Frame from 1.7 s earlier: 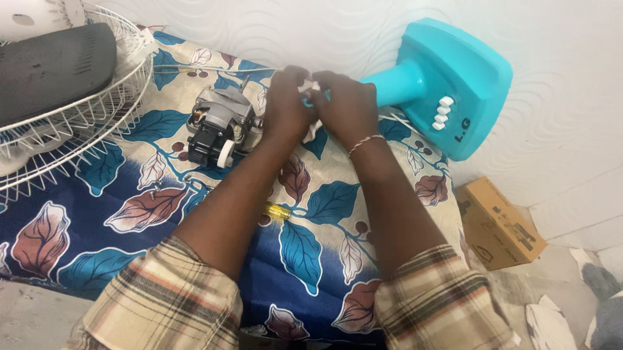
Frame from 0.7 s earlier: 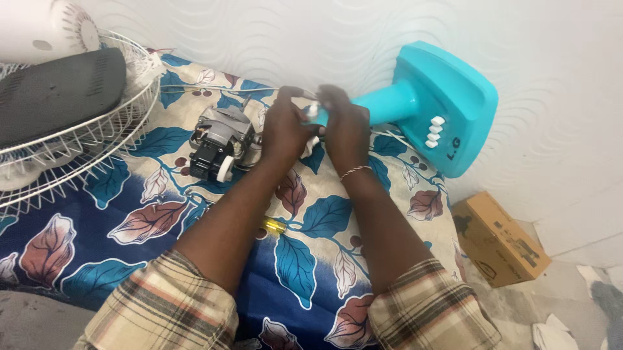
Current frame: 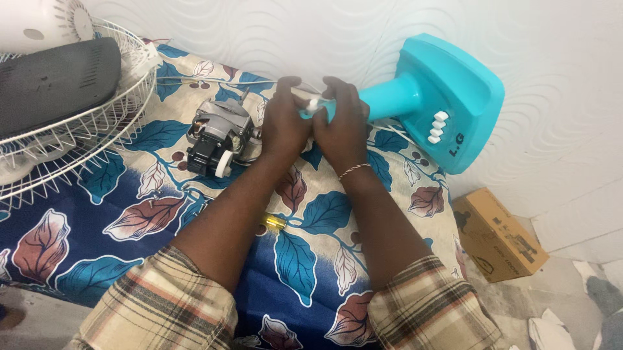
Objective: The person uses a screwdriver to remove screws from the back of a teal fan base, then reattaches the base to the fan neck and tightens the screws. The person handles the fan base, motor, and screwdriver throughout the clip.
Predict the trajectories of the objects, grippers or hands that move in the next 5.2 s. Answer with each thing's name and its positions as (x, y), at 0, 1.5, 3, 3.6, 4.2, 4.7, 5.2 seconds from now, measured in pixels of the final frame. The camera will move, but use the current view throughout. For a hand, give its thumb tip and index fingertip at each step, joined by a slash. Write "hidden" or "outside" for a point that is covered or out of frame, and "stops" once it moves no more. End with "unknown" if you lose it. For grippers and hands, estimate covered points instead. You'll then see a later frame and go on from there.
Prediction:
left hand: (322, 111)/(298, 78) (321, 120)/(291, 79) (316, 113)/(297, 79) (314, 112)/(301, 85) (317, 109)/(307, 95) (315, 114)/(303, 92) (305, 101)/(299, 94)
right hand: (325, 112)/(327, 82) (329, 119)/(332, 78) (316, 102)/(320, 89) (314, 103)/(325, 83) (317, 101)/(320, 85) (321, 106)/(313, 92) (324, 104)/(311, 94)

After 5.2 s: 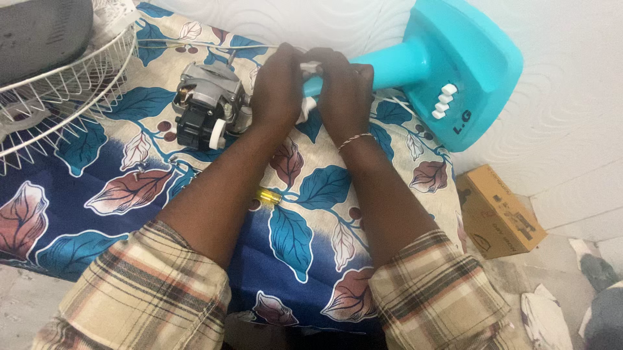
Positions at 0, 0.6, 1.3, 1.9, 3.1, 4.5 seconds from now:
left hand: (303, 66)/(297, 59) (312, 73)/(301, 64) (307, 70)/(296, 64) (306, 77)/(291, 48) (310, 72)/(290, 49) (310, 70)/(299, 44)
right hand: (324, 70)/(310, 57) (331, 66)/(322, 54) (321, 68)/(326, 54) (318, 76)/(316, 64) (326, 69)/(319, 56) (315, 70)/(316, 54)

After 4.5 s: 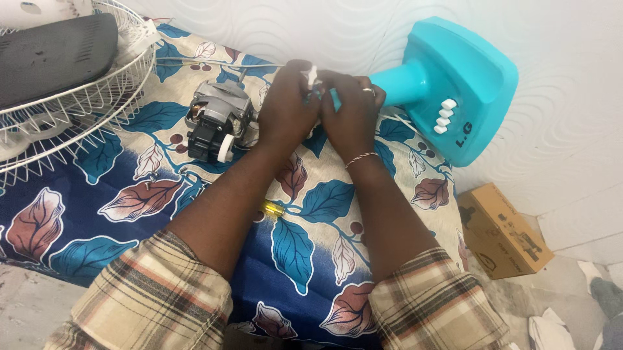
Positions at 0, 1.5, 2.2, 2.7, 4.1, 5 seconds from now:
teal fan base: (424, 83) (422, 86) (435, 81) (438, 70) (447, 61) (451, 60)
yellow screwdriver: (272, 207) (272, 207) (272, 207) (272, 207) (255, 215) (303, 131)
small white plastic piece: (311, 77) (126, 172) (160, 167) stops
left hand: (317, 90)/(306, 67) (141, 167)/(137, 153) (307, 88)/(280, 72) (315, 91)/(313, 80) (316, 95)/(303, 63) (315, 98)/(305, 68)
right hand: (321, 91)/(322, 76) (319, 96)/(312, 89) (327, 103)/(322, 66) (337, 98)/(322, 67) (266, 208)/(299, 200) (320, 115)/(311, 113)

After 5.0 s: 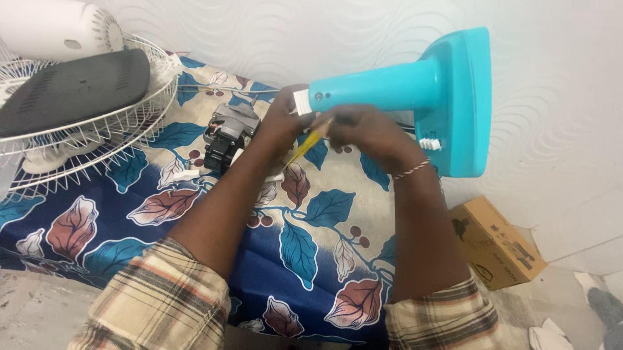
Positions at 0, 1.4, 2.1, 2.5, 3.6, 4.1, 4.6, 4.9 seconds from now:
yellow screwdriver: (309, 144) (339, 89) hidden hidden hidden (335, 83) (338, 84) (330, 86)
right hand: (323, 131)/(316, 129) (349, 83)/(346, 58) (315, 97)/(319, 76) (325, 95)/(319, 70) (330, 92)/(326, 64) (339, 82)/(340, 57) (338, 90)/(342, 60) (326, 92)/(330, 72)

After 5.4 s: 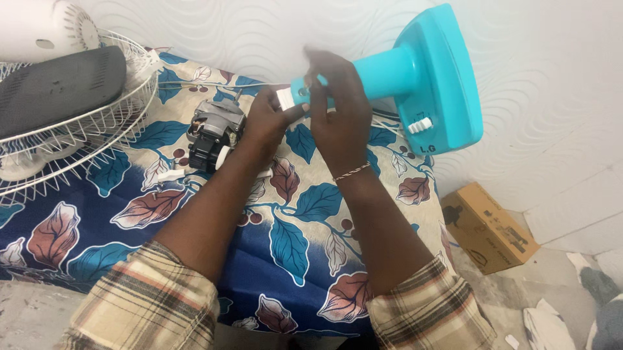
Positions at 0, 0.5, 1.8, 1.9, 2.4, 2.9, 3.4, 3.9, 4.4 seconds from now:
yellow screwdriver: (314, 77) (316, 78) (311, 78) (312, 75) (309, 83) (312, 85) (321, 83) (329, 81) (311, 81)
right hand: (310, 76)/(308, 50) (315, 82)/(312, 50) (309, 78)/(306, 48) (315, 75)/(305, 46) (309, 84)/(304, 52) (302, 91)/(308, 62) (305, 86)/(306, 65) (320, 83)/(330, 54) (312, 87)/(305, 59)

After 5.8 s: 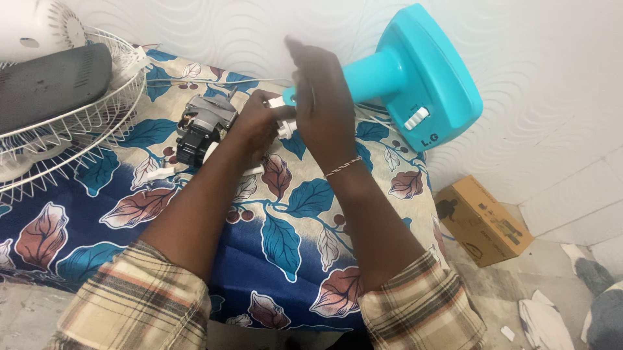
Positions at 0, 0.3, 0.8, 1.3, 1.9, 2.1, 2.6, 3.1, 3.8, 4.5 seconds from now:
yellow screwdriver: hidden (296, 82) (300, 80) (303, 77) (308, 69) (321, 72) (333, 73) (312, 72) (317, 73) (326, 72)
right hand: (297, 74)/(292, 49) (290, 82)/(290, 58) (292, 78)/(289, 56) (290, 77)/(291, 60) (301, 66)/(309, 32) (321, 59)/(338, 29) (336, 59)/(355, 39) (311, 67)/(316, 42) (324, 65)/(326, 34) (332, 63)/(344, 32)

